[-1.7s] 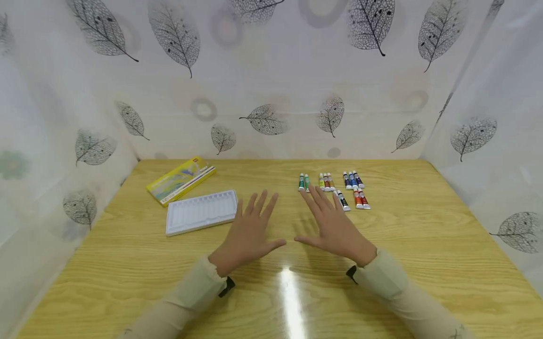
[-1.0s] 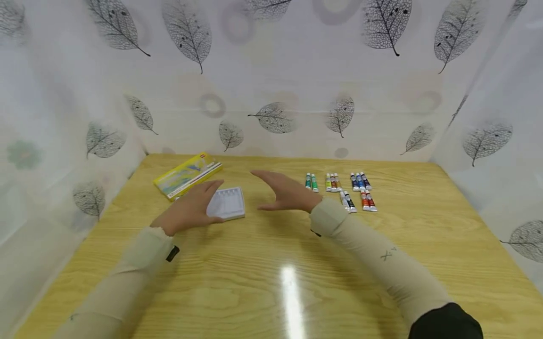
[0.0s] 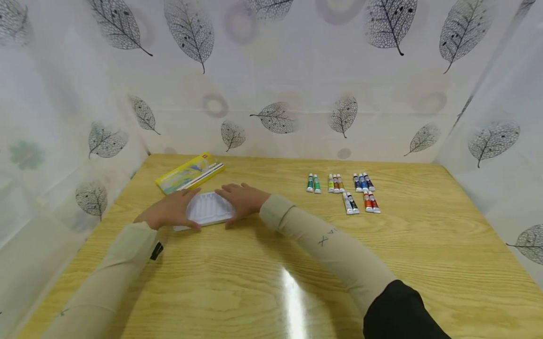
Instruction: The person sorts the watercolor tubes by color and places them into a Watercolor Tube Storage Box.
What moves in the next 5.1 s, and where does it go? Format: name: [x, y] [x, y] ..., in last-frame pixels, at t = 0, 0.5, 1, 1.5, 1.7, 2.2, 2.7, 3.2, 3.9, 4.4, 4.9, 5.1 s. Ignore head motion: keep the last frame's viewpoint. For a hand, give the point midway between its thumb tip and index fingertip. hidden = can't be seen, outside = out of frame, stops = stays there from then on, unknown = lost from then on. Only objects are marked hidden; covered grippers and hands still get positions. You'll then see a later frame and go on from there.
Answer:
white plastic slotted tray: [209, 209] [211, 209] [230, 202] [269, 208] [288, 215] [311, 233] [313, 240] stops
left hand: [200, 209] [199, 211] [217, 206] [253, 211] [269, 218] [292, 235] [295, 242] [293, 244] [280, 241] stops
right hand: [219, 209] [226, 206] [245, 201] [283, 207] [301, 215] [324, 234] [327, 242] [327, 243] [329, 203] [317, 171] [319, 178] [317, 179]

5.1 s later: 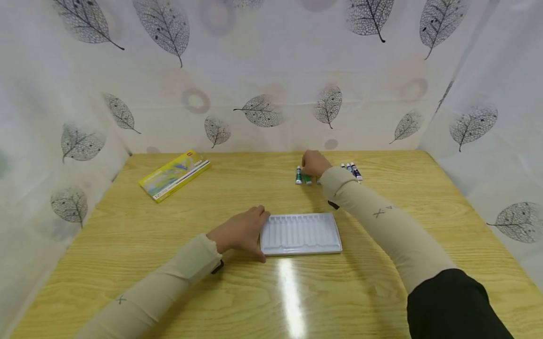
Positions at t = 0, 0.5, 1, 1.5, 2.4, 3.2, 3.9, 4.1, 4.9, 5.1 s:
light green paint tube: [307, 177] [308, 177] [308, 178] [310, 175] [284, 208] [271, 229] stops
right hand: [304, 172] [301, 171] [302, 170] [303, 168] [280, 203] [267, 224] [266, 223] [267, 223] [269, 229] [269, 229]

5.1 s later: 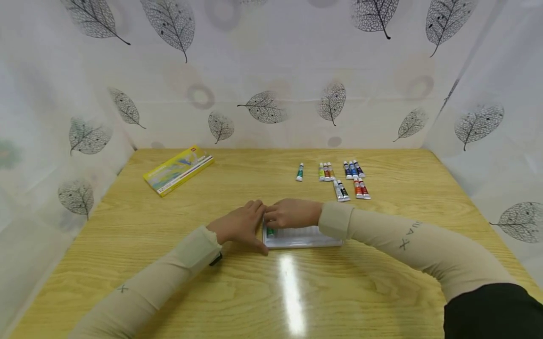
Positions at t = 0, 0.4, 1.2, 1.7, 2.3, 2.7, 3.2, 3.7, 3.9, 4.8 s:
right hand: [271, 225] [272, 225] [271, 225] [273, 225] [299, 188] [317, 161] [306, 164] [300, 169] stops

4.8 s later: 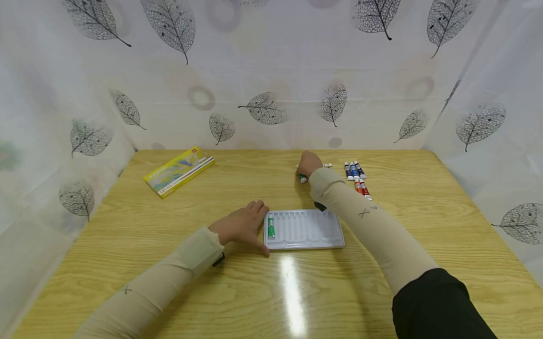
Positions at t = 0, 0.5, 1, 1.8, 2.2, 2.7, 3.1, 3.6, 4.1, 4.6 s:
dark green paint tube: [301, 174] [302, 172] [304, 168] [297, 192] [283, 215] [277, 225] stops
right hand: [299, 171] [300, 171] [300, 165] [292, 186] [278, 210] [274, 218] [273, 222] stops

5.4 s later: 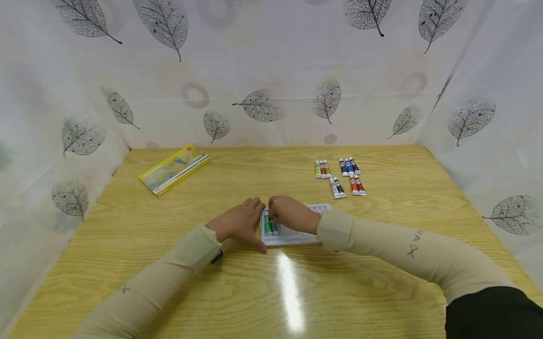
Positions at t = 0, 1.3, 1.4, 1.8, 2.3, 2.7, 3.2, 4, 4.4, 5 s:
right hand: [270, 223] [271, 227] [272, 226] [273, 227] [289, 187] [322, 159] [325, 160] [315, 166] stops

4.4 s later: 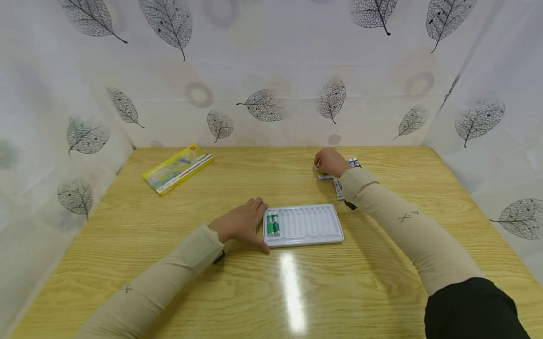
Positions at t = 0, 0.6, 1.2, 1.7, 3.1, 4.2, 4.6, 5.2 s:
yellow paint tube: [318, 171] [317, 170] [316, 172] [318, 173] [314, 190] [288, 219] [284, 224] [282, 224]
left hand: [269, 231] [269, 231] [269, 232] [269, 232] [269, 231] [269, 208] stops
right hand: [316, 167] [318, 167] [314, 168] [315, 166] [309, 186] [285, 215] stops

